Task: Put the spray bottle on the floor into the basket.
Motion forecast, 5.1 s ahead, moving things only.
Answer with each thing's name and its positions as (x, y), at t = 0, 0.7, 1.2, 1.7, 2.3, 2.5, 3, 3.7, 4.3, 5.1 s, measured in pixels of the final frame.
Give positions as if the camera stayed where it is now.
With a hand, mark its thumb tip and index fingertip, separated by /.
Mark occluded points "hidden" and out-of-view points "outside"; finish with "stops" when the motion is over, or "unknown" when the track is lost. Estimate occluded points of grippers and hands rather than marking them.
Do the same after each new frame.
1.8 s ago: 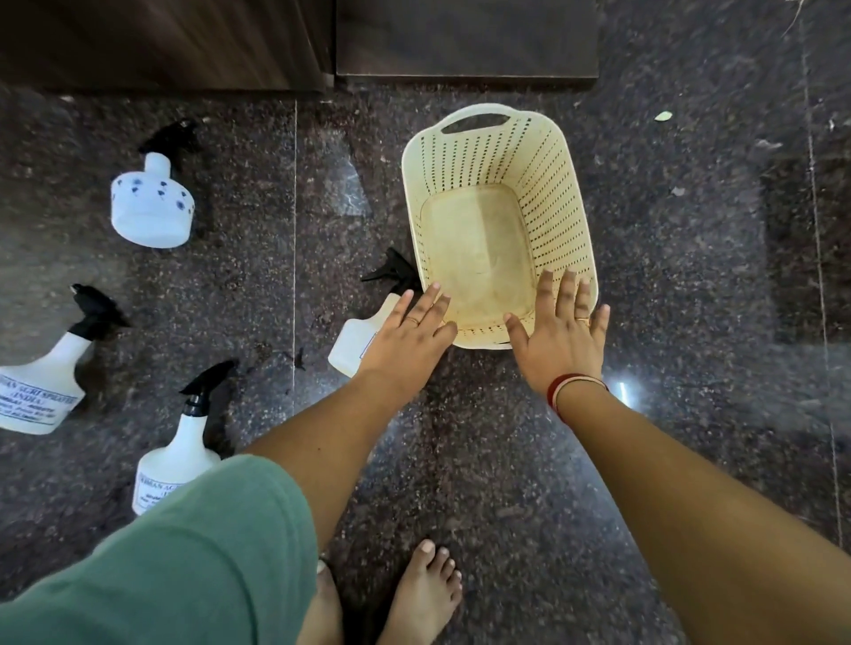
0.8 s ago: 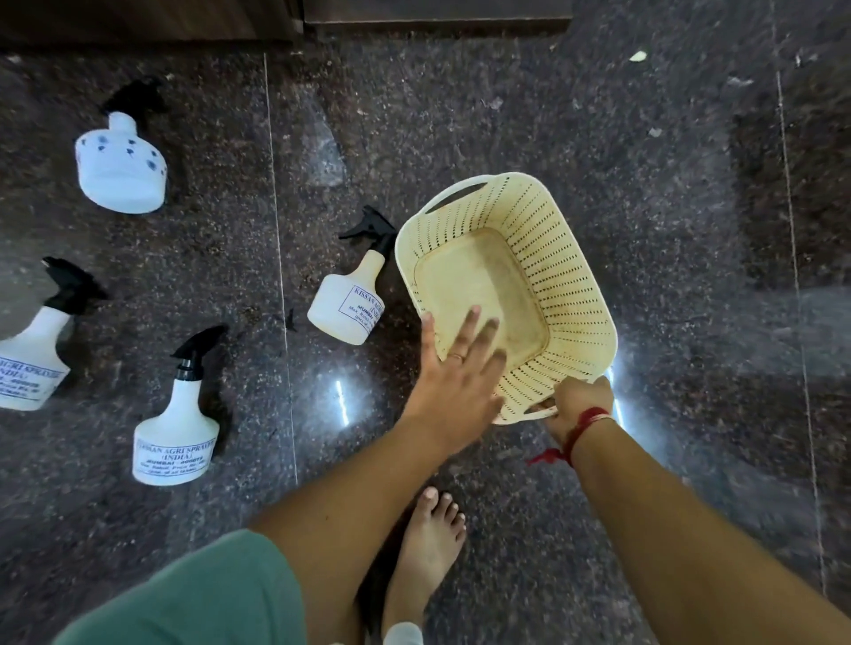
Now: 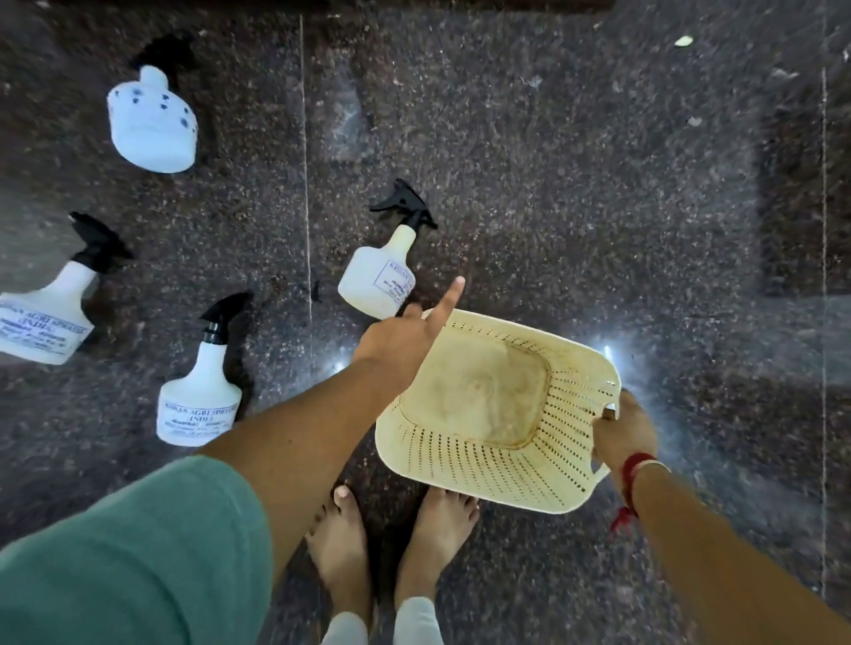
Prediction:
cream plastic basket: (495, 407) (332, 425) (268, 418) (260, 427) stops
white spray bottle with blue label: (201, 390) (201, 390) (201, 390) (201, 390) (167, 354) (119, 336) (0, 405) (246, 451) (230, 453) (201, 459)
yellowish white spray bottle: (382, 269) (382, 269) (382, 269) (382, 269) (366, 265) (362, 269) (342, 271) (290, 300) (209, 409) (245, 384)
left hand: (403, 343)/(456, 274) (203, 415)/(217, 332) (139, 416)/(155, 331) (118, 341)/(87, 334) (167, 368)/(156, 351) (134, 331)/(102, 320) (23, 411)/outside (234, 466)/(257, 428) (209, 461)/(246, 415) (201, 469)/(200, 449)
right hand: (606, 425)/(592, 398) (453, 394)/(441, 379) (399, 378)/(389, 363) (363, 302)/(411, 279) (333, 257)/(371, 254) (325, 275)/(359, 267) (312, 253)/(352, 237) (263, 314)/(311, 293) (206, 431)/(193, 402) (265, 385)/(234, 371)

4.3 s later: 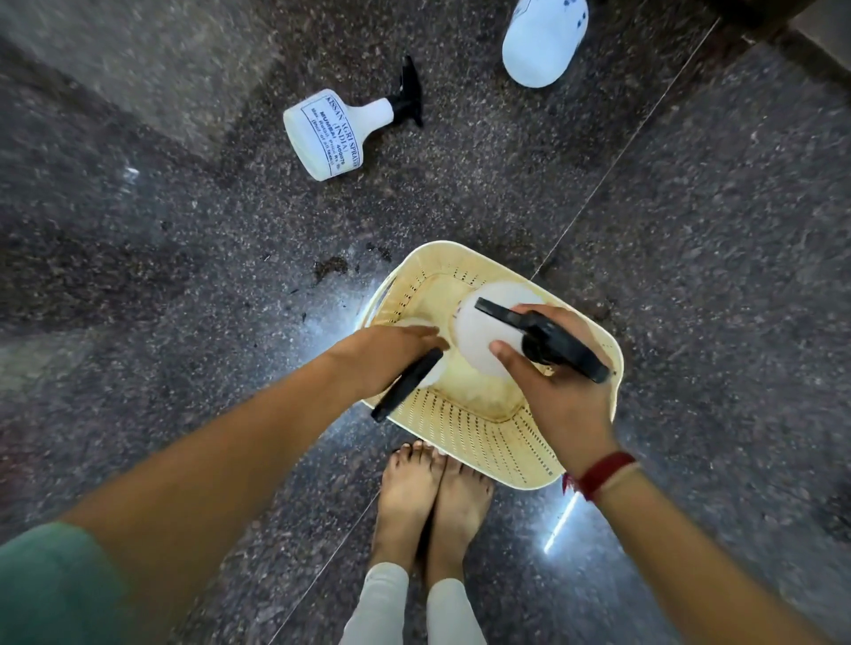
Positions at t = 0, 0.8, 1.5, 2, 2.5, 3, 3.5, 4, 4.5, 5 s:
yellowish white spray bottle: (508, 330) (484, 314) (479, 305) (478, 304) (470, 305) (470, 312) (463, 300) (470, 308) stops
left hand: (401, 354)/(451, 336) (412, 362)/(414, 342) (428, 368)/(428, 326) (421, 357)/(419, 352) (407, 367)/(368, 320) (430, 356)/(413, 344) (426, 350)/(409, 340) (423, 350)/(406, 337) (461, 358)/(406, 335) (395, 159)/(368, 94)
right hand: (492, 347)/(512, 317) (496, 326)/(491, 298) (470, 294)/(505, 291) (474, 299)/(494, 293) (465, 275)/(486, 291) (497, 297)/(496, 307) (474, 272)/(476, 287) (481, 291)/(483, 301) (501, 257)/(506, 319) (499, 90)/(555, 63)

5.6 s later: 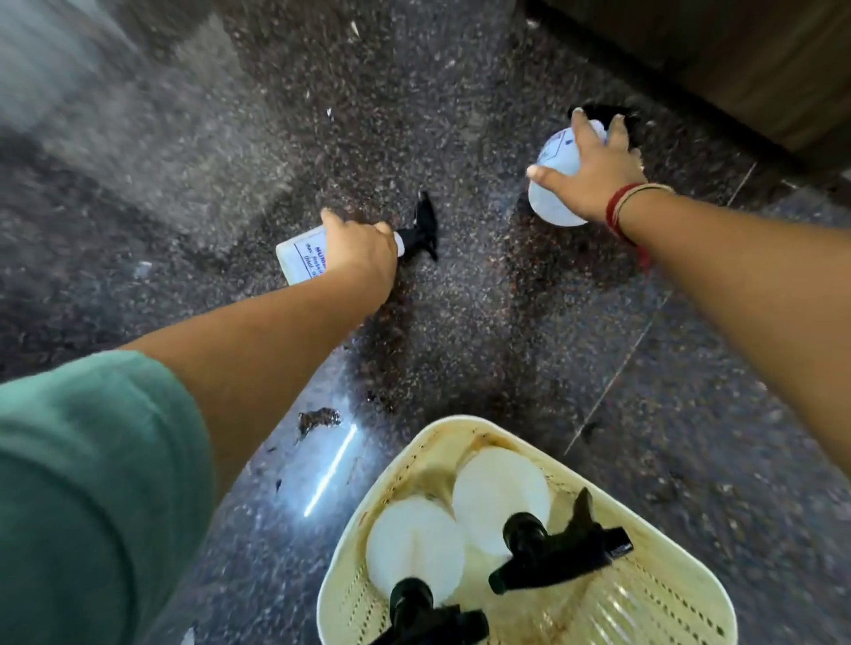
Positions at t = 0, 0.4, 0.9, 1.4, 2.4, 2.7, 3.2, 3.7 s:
white spray bottle with blue label: (335, 254) (337, 261) (335, 268) (480, 290) outside (507, 642) outside (510, 624)
spray bottle with blue flower pattern: (569, 173) (566, 213) (552, 235) (638, 264) outside (660, 617) (638, 594) (615, 580)
left hand: (365, 262)/(366, 233) (375, 266)/(374, 244) (378, 260)/(365, 240) (513, 244)/(456, 233) outside outside outside outside/(514, 640)
right hand: (528, 169)/(577, 116) (555, 176)/(596, 160) (538, 183)/(560, 190) (654, 219)/(701, 187) outside outside/(712, 638) outside/(671, 603) outside/(639, 591)

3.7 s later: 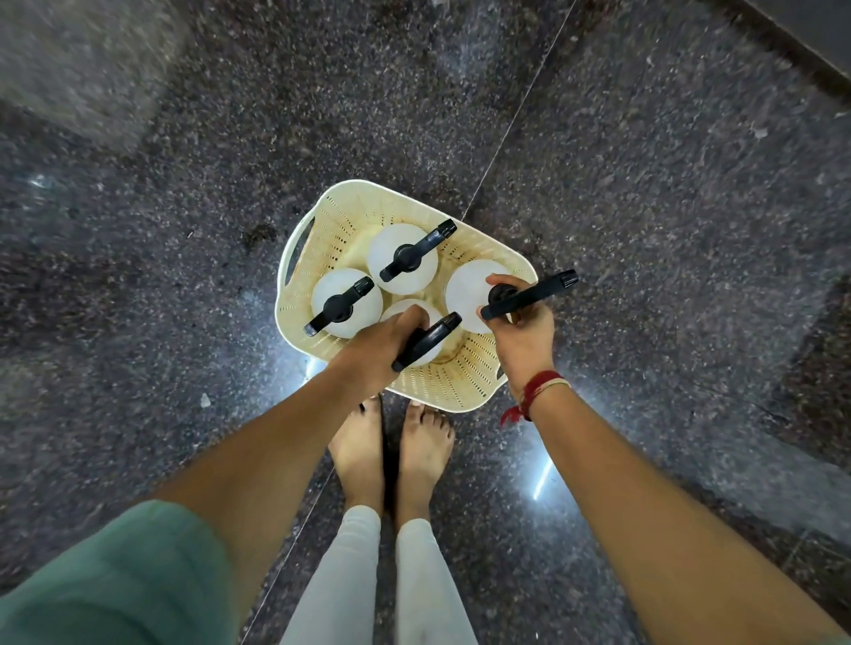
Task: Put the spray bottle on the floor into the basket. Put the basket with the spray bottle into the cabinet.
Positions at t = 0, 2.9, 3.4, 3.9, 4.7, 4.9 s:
right hand: (480, 316)/(487, 285) (503, 333)/(503, 327) (550, 318)/(552, 337) (539, 286)/(593, 288) (414, 333)/(423, 327) (404, 325)/(422, 329)

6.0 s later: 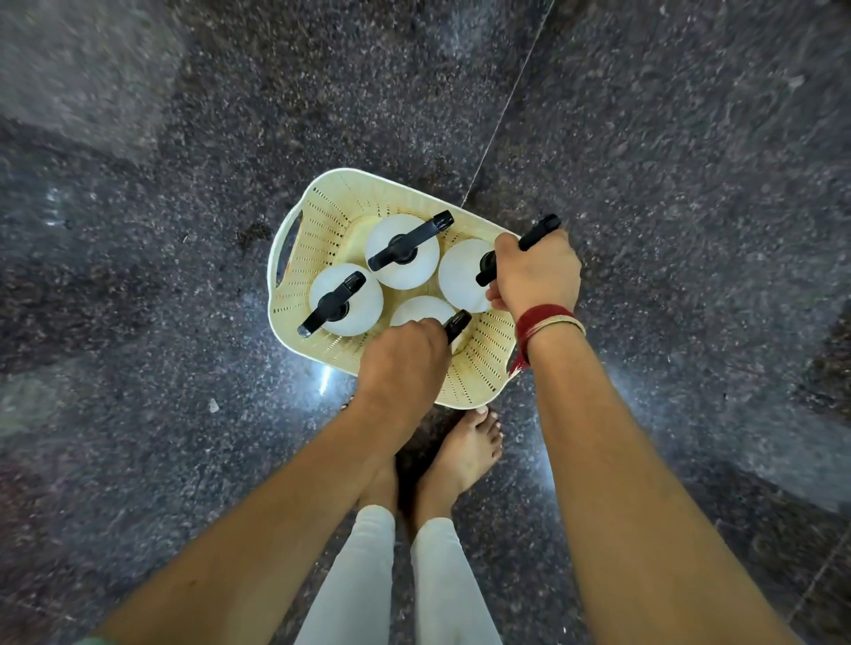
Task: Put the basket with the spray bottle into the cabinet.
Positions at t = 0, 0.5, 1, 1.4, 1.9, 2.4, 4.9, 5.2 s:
cream plastic basket: (402, 287) (402, 287) (410, 289) (409, 289) (471, 193) outside outside outside
left hand: (425, 343)/(411, 339) (387, 391)/(384, 364) (385, 375)/(381, 353) (381, 384)/(377, 359) (376, 293)/(376, 266) outside outside unknown
right hand: (510, 235)/(521, 246) (557, 309)/(628, 314) (492, 357)/(491, 340) (497, 359)/(495, 333) (604, 308)/(591, 272) outside outside outside

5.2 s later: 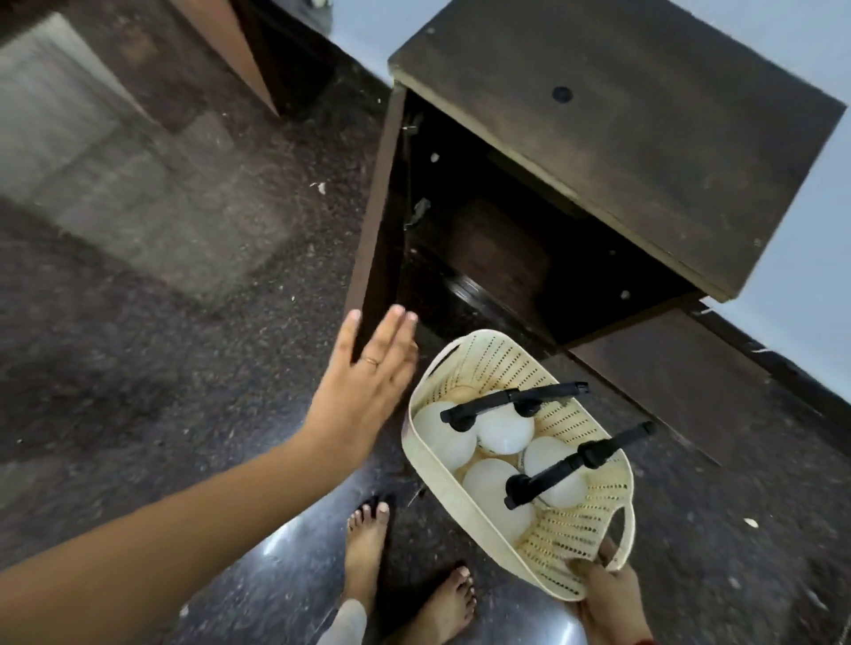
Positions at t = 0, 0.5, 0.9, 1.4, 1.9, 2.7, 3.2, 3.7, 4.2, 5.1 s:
cream plastic basket: (519, 463) (468, 376) (471, 338) (488, 284) (493, 257) (525, 222) stops
dark wooden cabinet door: (380, 239) (296, 248) (273, 238) (355, 201) (355, 201) (355, 201) (355, 201) (355, 201) (306, 240) (456, 273)
left hand: (379, 389)/(418, 332) (232, 296)/(201, 243) (207, 251)/(171, 207) (426, 304)/(416, 230) (434, 263)/(429, 249) (471, 226)/(459, 216) (444, 258)/(445, 215) (261, 241)/(232, 170) (209, 301)/(151, 225) (499, 415)/(528, 363)
right hand: (561, 571)/(563, 528) (511, 466)/(513, 440) (509, 425)/(511, 403) (527, 364)/(527, 346) (532, 319)/(531, 302) (563, 265)/(558, 259) (554, 259)/(590, 260) (262, 235)/(230, 157) (210, 251)/(230, 212) (495, 309)/(455, 282)

